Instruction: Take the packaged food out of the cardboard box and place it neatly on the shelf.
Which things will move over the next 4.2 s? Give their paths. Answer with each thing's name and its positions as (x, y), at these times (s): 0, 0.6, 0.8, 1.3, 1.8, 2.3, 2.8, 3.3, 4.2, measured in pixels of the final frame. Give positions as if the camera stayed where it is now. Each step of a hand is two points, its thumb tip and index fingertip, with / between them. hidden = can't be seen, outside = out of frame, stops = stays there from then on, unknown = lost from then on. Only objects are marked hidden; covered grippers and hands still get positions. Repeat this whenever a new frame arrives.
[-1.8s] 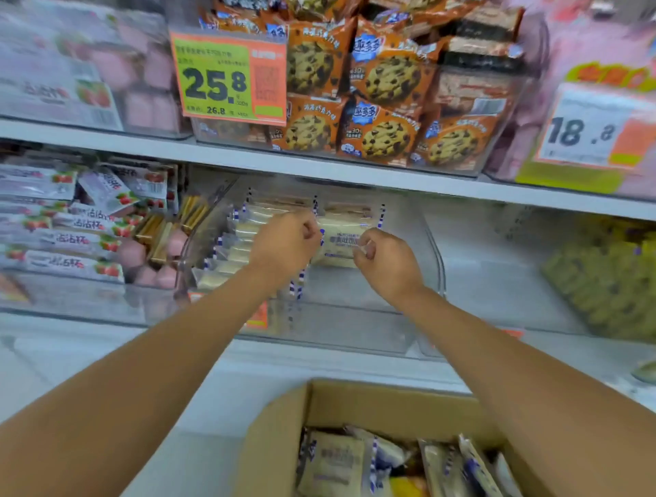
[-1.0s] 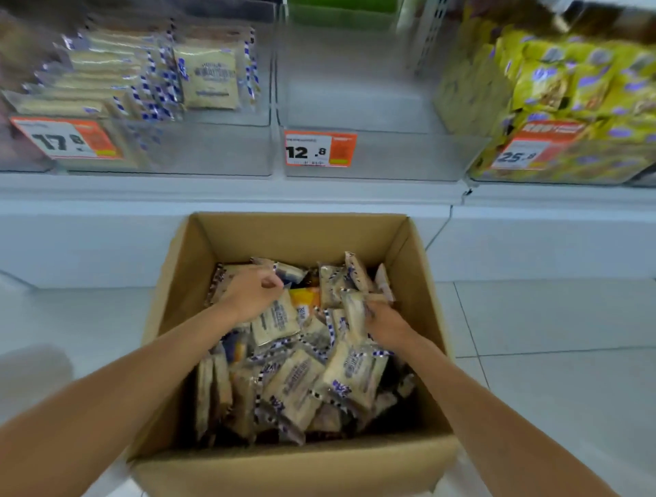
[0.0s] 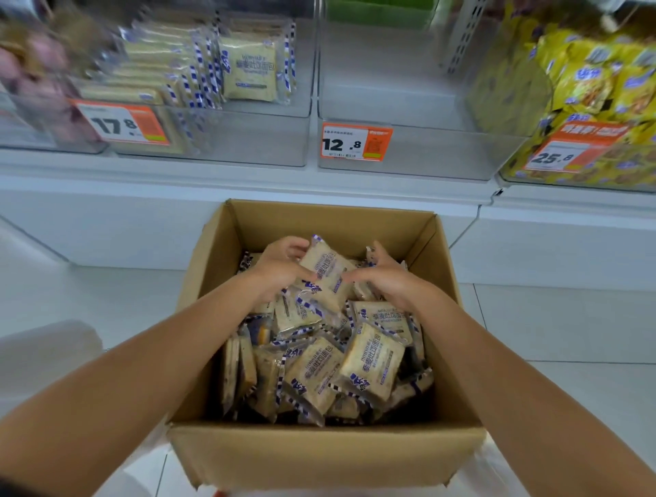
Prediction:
beige toast packet with blue checked edges: (328, 266) (301, 296) (285, 295) hidden hidden hidden hidden hidden hidden
beige toast packet with blue checked edges: (372, 361) (372, 363) (365, 350) (286, 241) (193, 49) (249, 82) stops
left hand: (319, 281)/(313, 247) (297, 275)/(298, 284) (276, 270)/(281, 279) (284, 236)/(285, 235) (185, 110)/(178, 40) (189, 59)/(184, 40) (189, 58)/(185, 37) (183, 48)/(179, 39) (299, 275)/(302, 279)
right hand: (341, 282)/(370, 242) (362, 331)/(369, 299) (356, 333)/(365, 322) (296, 222)/(321, 190) (219, 77)/(225, 27) (254, 96)/(251, 46) (241, 113)/(236, 40) (230, 101)/(240, 33) (387, 331)/(378, 299)

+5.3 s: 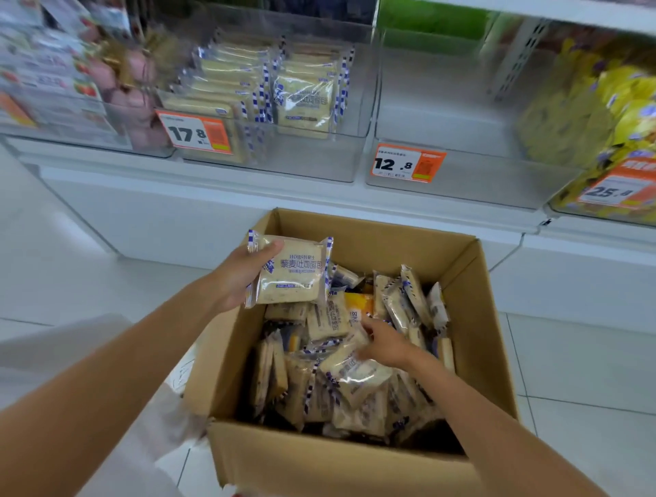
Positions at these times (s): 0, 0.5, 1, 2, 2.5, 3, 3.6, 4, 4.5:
beige toast packet with blue checked edges: (356, 369) (338, 232) (292, 55) (299, 112) (304, 116) stops
beige toast packet with blue checked edges: (415, 295) (415, 295) (415, 295) (415, 295) (415, 295) (415, 295) (405, 288) (369, 295) (362, 288)
left hand: (282, 243)/(290, 252) (339, 222)/(336, 229) (258, 115)/(240, 45) (253, 86)/(258, 75) (254, 89)/(259, 77) (282, 146)/(284, 157) (321, 270)/(324, 270) (330, 279)/(335, 278) (337, 265)/(323, 249)
right hand: (349, 360)/(352, 338) (346, 226)/(369, 187) (311, 88)/(325, 48) (291, 136)/(291, 61) (281, 123)/(294, 66) (338, 155)/(338, 150) (389, 296)/(399, 277) (382, 300)/(397, 293) (369, 295)/(375, 272)

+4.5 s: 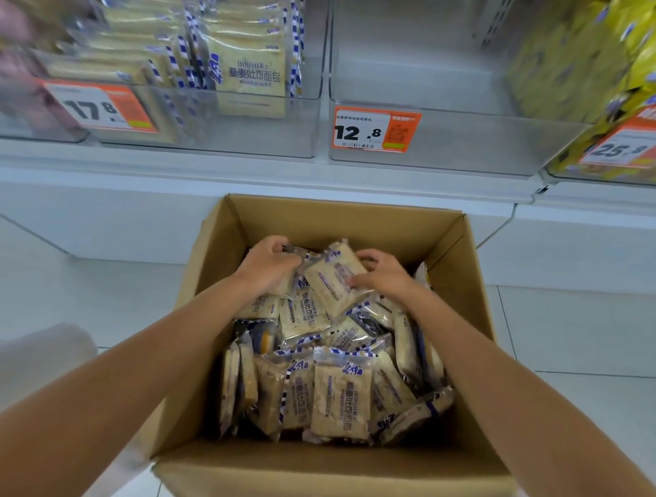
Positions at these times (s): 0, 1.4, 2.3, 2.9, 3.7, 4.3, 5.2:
beige toast packet with blue checked edges: (336, 279) (238, 111) (229, 77) (235, 95) (235, 95) (235, 95) hidden
beige toast packet with blue checked edges: (303, 313) (303, 313) (303, 313) (303, 313) (326, 290) (280, 289) hidden
beige toast packet with blue checked edges: (341, 398) (341, 398) (341, 398) (341, 398) (341, 398) (335, 395) outside
left hand: (303, 257)/(288, 238) (220, 122)/(216, 97) (215, 58)/(212, 40) (248, 155)/(242, 155) (305, 276)/(279, 244) (277, 289)/(272, 280) (147, 23)/outside
right hand: (343, 286)/(351, 259) (246, 132)/(248, 89) (250, 104)/(235, 41) (286, 162)/(286, 150) (329, 294)/(329, 277) (348, 362)/(349, 360) (196, 15)/outside

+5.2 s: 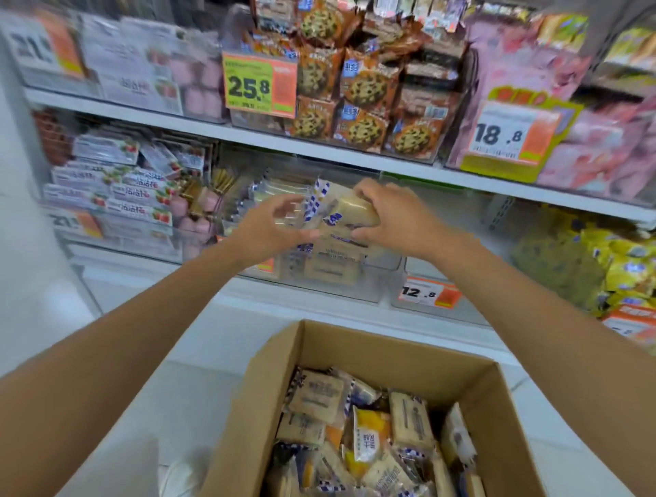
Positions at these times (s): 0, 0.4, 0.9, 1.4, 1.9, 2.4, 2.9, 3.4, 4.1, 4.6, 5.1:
beige toast packet with blue checked edges: (343, 213) (335, 239) (330, 250) (330, 268) stops
beige toast packet with blue checked edges: (387, 474) (387, 474) (387, 474) (387, 474) (387, 474) (387, 474) (396, 434) (363, 402) (339, 390) hidden hidden
beige toast packet with blue checked edges: hidden hidden hidden hidden hidden hidden hidden hidden (389, 379) (375, 341) (373, 285)
left hand: (322, 235)/(308, 202) (330, 220)/(327, 206) (320, 233)/(329, 219) (312, 235)/(319, 218) (330, 235)/(330, 227) (339, 389)/(342, 395) (334, 404)/(331, 402) (353, 403)/(351, 402) (342, 378)/(344, 384) (369, 364)/(369, 342) (354, 282)/(355, 265)
right hand: (348, 232)/(354, 200) (331, 255)/(331, 224) (343, 239)/(346, 231) (336, 234)/(341, 221) (359, 254)/(360, 242) (423, 451)/(415, 446) (400, 427)/(402, 426) (406, 470)/(401, 442) (419, 373)/(418, 368) (384, 342)/(413, 290) (369, 276)/(375, 267)

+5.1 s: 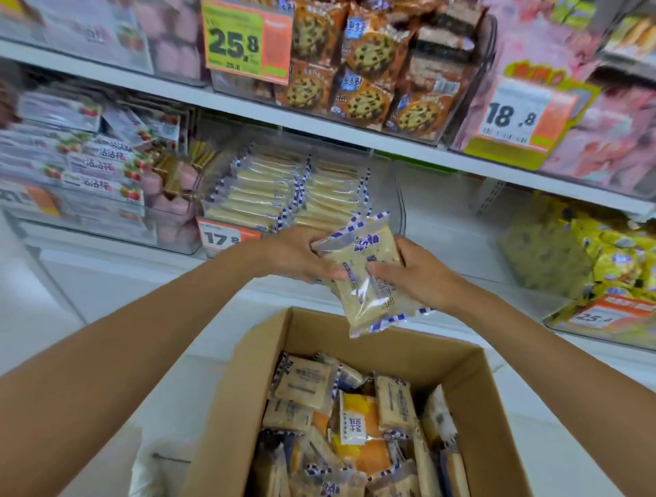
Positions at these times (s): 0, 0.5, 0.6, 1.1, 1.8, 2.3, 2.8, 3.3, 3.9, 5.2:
beige toast packet with blue checked edges: (369, 275) (408, 217) (399, 214) (390, 198) (391, 197) (386, 199) (380, 202) (374, 206) stops
beige toast packet with blue checked edges: (305, 382) (305, 382) (305, 382) (305, 382) (305, 382) (305, 382) (305, 382) (305, 382) (300, 383) (376, 364)
left hand: (350, 272)/(350, 253) (344, 213)/(339, 185) (341, 214)/(337, 185) (334, 215)/(331, 181) (334, 215)/(332, 181) (335, 216)/(333, 182) (334, 215)/(332, 181) (349, 239)/(330, 245) (290, 351)/(295, 352) (383, 352)/(374, 351)
right hand: (366, 265)/(371, 255) (399, 201)/(407, 216) (393, 197)/(405, 209) (385, 178)/(396, 164) (364, 179)/(392, 155) (338, 175)/(361, 181) (337, 176)/(363, 180) (369, 252)/(366, 252) (310, 385)/(320, 395) (375, 325)/(372, 308)

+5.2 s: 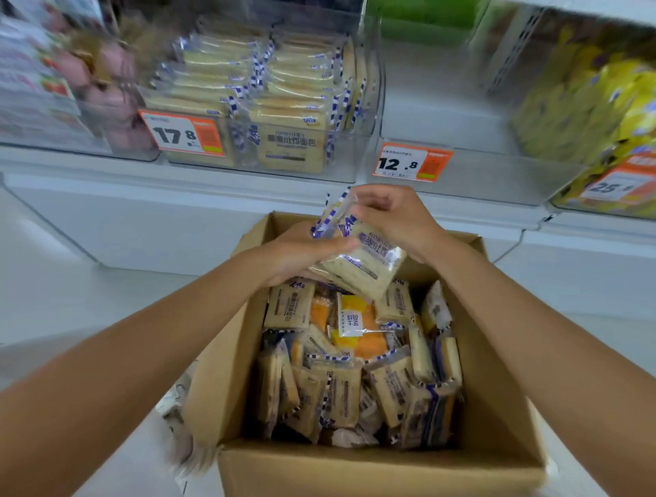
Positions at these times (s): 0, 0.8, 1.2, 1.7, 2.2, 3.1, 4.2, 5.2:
beige toast packet with blue checked edges: (359, 254) (358, 72) (340, 74) (345, 90) (360, 93) (347, 140) (346, 135) (346, 135)
beige toast packet with blue checked edges: (395, 302) (395, 302) (395, 302) (395, 302) (395, 302) (395, 302) (388, 299) (326, 279)
left hand: (359, 236)/(354, 240) (312, 102)/(315, 74) (308, 107)/(309, 79) (304, 109)/(309, 80) (303, 110)/(307, 81) (305, 129)/(306, 83) (322, 283)/(324, 285) (327, 291)/(320, 276)
right hand: (353, 211)/(348, 194) (363, 64)/(383, 81) (353, 61)/(366, 43) (339, 86)/(374, 20) (368, 68)/(377, 68) (292, 100)/(329, 88) (394, 306)/(414, 297) (409, 291)/(398, 281)

